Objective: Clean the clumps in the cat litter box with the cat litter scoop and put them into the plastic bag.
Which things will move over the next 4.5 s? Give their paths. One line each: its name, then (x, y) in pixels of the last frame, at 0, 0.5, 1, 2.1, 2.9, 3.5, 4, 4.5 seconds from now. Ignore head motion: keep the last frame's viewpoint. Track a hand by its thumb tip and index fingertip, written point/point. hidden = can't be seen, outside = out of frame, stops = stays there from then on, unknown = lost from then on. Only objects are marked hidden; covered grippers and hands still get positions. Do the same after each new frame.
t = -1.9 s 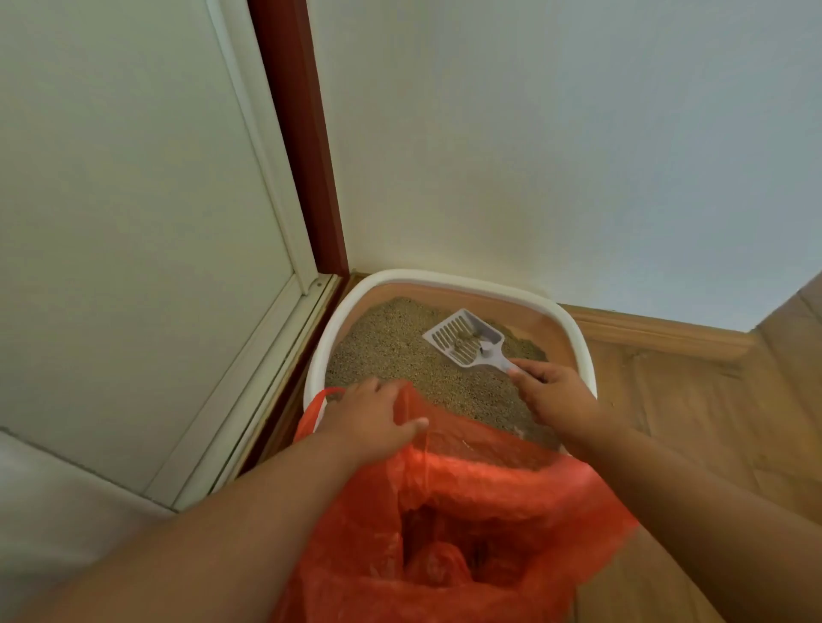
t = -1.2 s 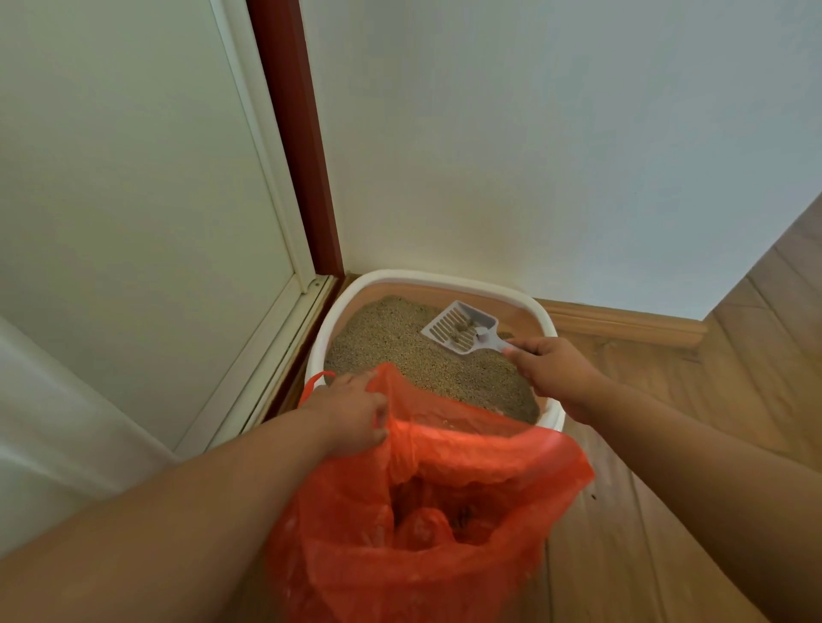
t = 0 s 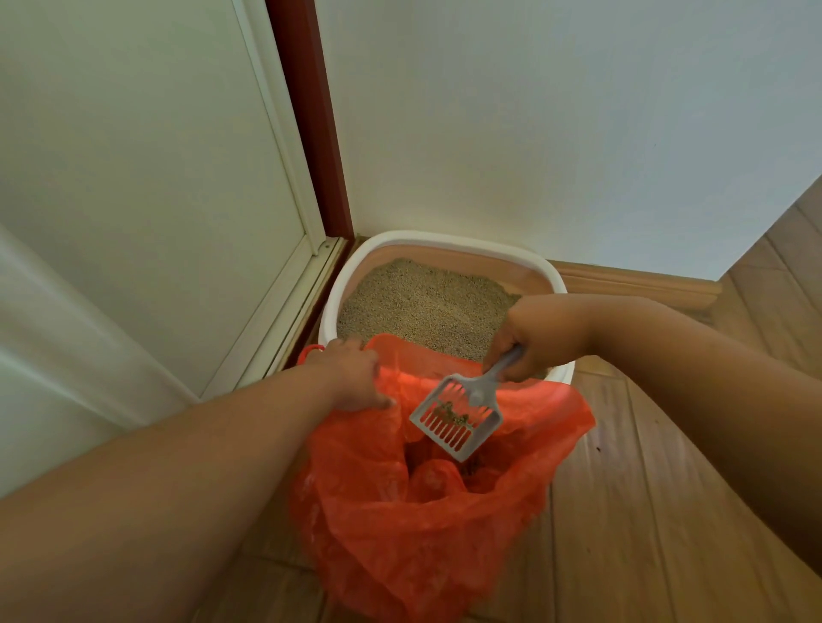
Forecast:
gray litter scoop: (467, 405) (467, 411) (465, 408) (460, 341) (460, 363) (405, 356) (415, 333) (448, 310)
red plastic bag: (434, 482) (433, 480) (434, 475) (432, 473) (434, 463) (426, 461) (428, 460) (434, 462)
left hand: (398, 403)/(372, 368) (402, 426)/(378, 387) (397, 374)/(372, 381) (393, 414)/(385, 401) (389, 408)/(395, 352) (384, 409)/(392, 353) (387, 406)/(395, 352) (391, 402)/(400, 358)
right hand: (503, 375)/(481, 372) (484, 381)/(464, 384) (479, 376)/(465, 380) (491, 328)/(498, 344) (488, 352)/(491, 361) (422, 355)/(416, 366) (442, 335)/(431, 339) (484, 322)/(471, 321)

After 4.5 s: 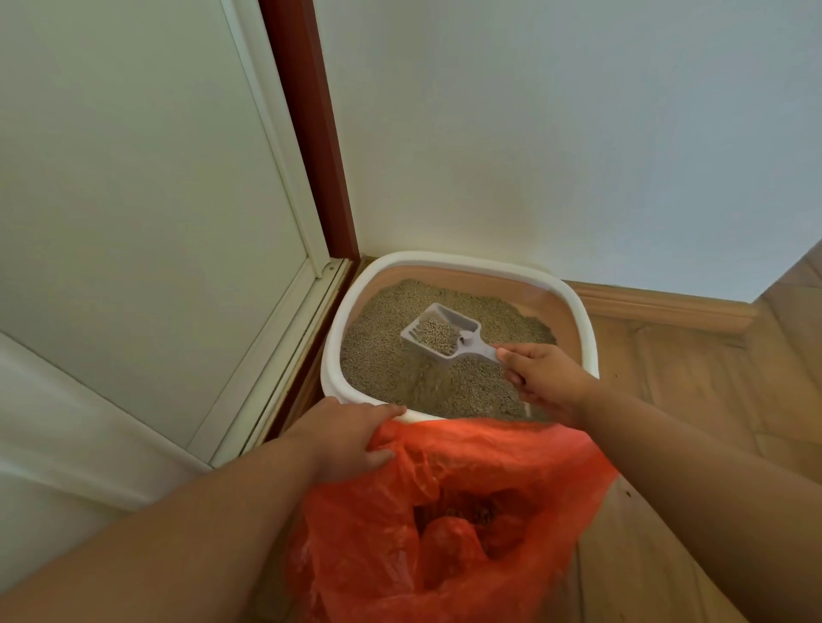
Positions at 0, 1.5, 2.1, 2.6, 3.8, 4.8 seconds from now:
gray litter scoop: (460, 340) (498, 388) (460, 347) (491, 334) (513, 332) (413, 341)
left hand: (398, 446)/(408, 395) (399, 444)/(408, 406) (397, 447)/(406, 411) (410, 440)/(419, 404) (400, 439)/(408, 412) (392, 426)/(400, 409)
right hand: (499, 355)/(485, 353) (532, 381)/(530, 391) (496, 360)/(486, 367) (526, 347)/(512, 342) (549, 336)/(533, 336) (459, 348)/(439, 338)

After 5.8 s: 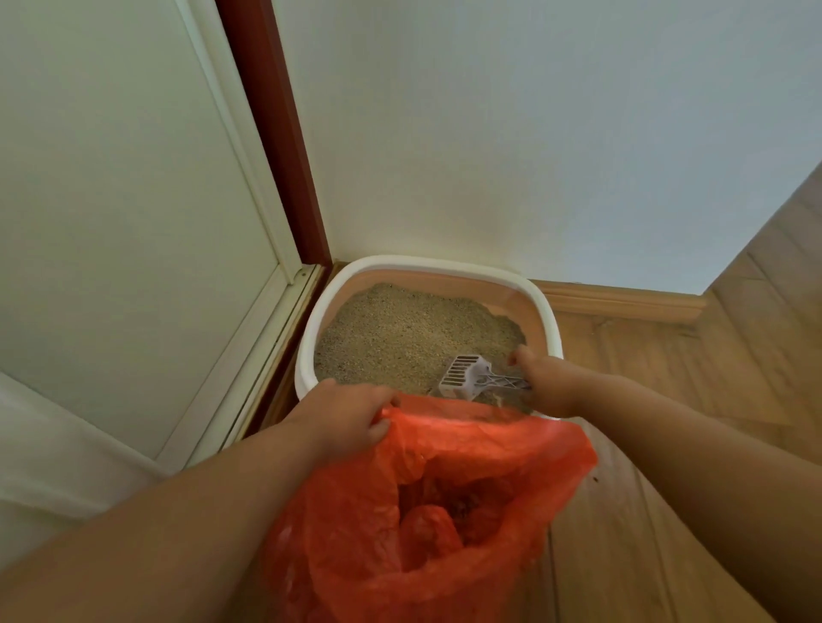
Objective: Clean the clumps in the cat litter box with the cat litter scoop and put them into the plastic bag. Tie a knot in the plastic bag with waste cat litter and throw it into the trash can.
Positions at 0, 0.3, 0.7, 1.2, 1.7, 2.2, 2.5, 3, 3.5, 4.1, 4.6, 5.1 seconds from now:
red plastic bag: (424, 507) (425, 506) (422, 511) (418, 517) (426, 513) (432, 508) (432, 507) (431, 502) (419, 508) (411, 506) (412, 499) (410, 485)
left hand: (392, 415)/(401, 395) (386, 407)/(392, 386) (379, 400)/(386, 377) (350, 393)/(352, 387) (360, 369)/(389, 360) (364, 353)/(390, 309) (350, 343)/(374, 306) (336, 342)/(355, 306) (365, 306)/(391, 317) (447, 310)/(450, 306) (426, 302)/(444, 306) (431, 293)/(436, 285)
right hand: (520, 391)/(514, 369) (539, 388)/(521, 378) (490, 418)/(498, 406) (525, 413)/(532, 411) (496, 363)/(507, 340) (499, 417)/(482, 400) (548, 465)/(517, 438) (590, 416)/(552, 405) (509, 341)/(498, 323) (460, 307)/(472, 297) (414, 310)/(429, 303) (443, 284)/(444, 285)

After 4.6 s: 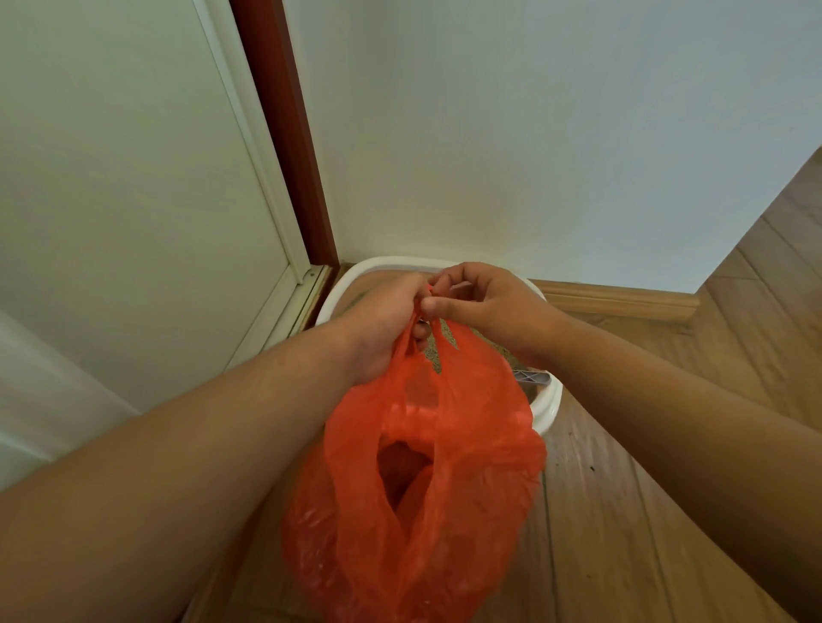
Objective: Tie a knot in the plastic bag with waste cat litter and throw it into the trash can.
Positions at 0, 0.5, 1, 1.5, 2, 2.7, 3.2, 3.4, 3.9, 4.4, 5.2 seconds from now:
red plastic bag: (419, 475) (417, 463) (416, 466) (417, 468) (409, 466) (411, 465) (408, 467) (405, 465) (406, 466) (388, 455) (407, 435)
left hand: (430, 296)/(447, 301) (435, 288)/(439, 281) (448, 311)/(444, 292) (447, 309)/(442, 305) (435, 277)/(414, 280) (423, 281)/(432, 297) (414, 274)/(429, 288) (419, 279)/(440, 288) (404, 277)/(418, 292) (344, 304)/(350, 316) (400, 268)/(395, 271)
right hand: (420, 303)/(433, 297) (446, 279)/(447, 281) (451, 276)/(450, 287) (445, 303)/(461, 291) (440, 324)/(433, 274) (436, 295)/(436, 289) (440, 296)/(420, 278) (442, 295)/(421, 275) (433, 293)/(428, 289) (484, 296)/(485, 293) (461, 269)/(455, 280)

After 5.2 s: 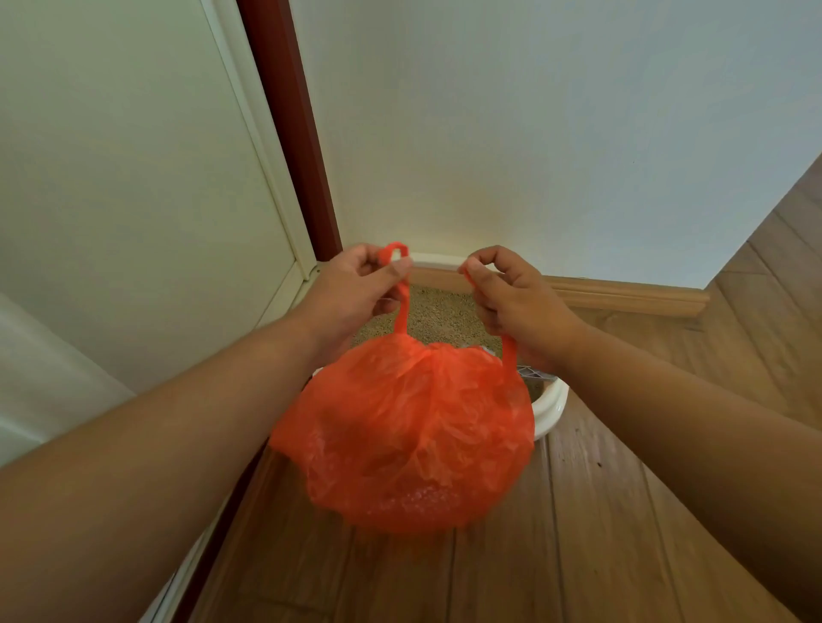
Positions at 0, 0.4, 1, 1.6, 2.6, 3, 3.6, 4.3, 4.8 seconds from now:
red plastic bag: (414, 430) (421, 427) (471, 444) (446, 425) (462, 425) (462, 431) (432, 430) (474, 382) (453, 393)
left hand: (407, 263)/(402, 267) (452, 275)/(460, 269) (478, 391)/(463, 391) (461, 326)/(481, 314) (509, 370)/(470, 301) (487, 367)/(469, 294) (450, 321)/(452, 307) (480, 384)/(476, 314) (437, 371)/(436, 352)
right hand: (467, 264)/(461, 275) (438, 286)/(440, 275) (441, 223)/(454, 246) (422, 297)/(412, 282) (433, 255)/(466, 265) (442, 280)/(480, 274) (412, 299)/(429, 265) (434, 209)/(439, 191) (396, 257)/(423, 215)

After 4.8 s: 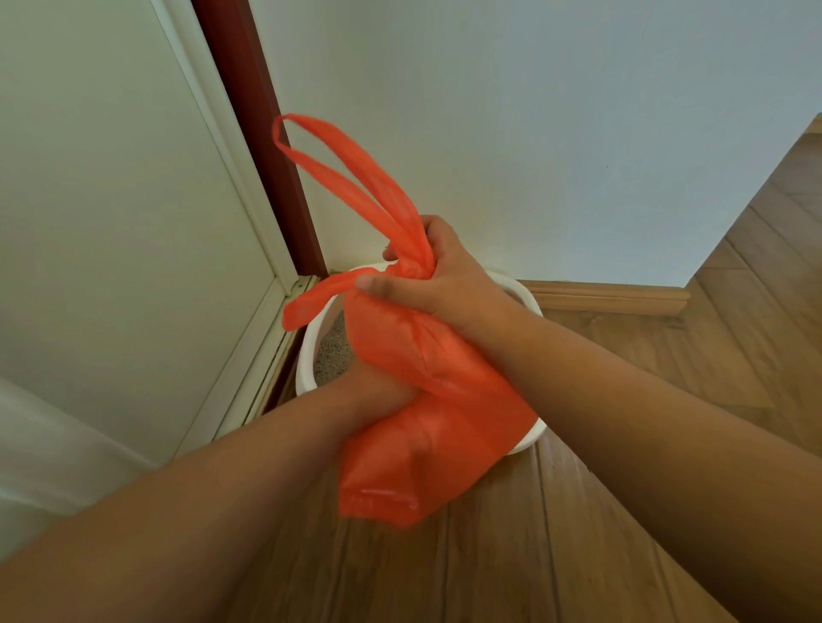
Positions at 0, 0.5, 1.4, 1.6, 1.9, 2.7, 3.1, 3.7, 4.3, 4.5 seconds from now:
red plastic bag: (434, 411) (438, 416) (430, 423) (430, 424) (440, 391) outside hidden hidden hidden hidden
left hand: (419, 387)/(419, 367) (426, 361)/(422, 348) (439, 299)/(439, 290) (439, 309)/(442, 313) (469, 330)/(467, 297) outside unknown
right hand: (366, 278)/(394, 233) (395, 301)/(399, 258) (384, 282)/(401, 250) (398, 282)/(400, 245) (391, 254)/(413, 217) outside unknown

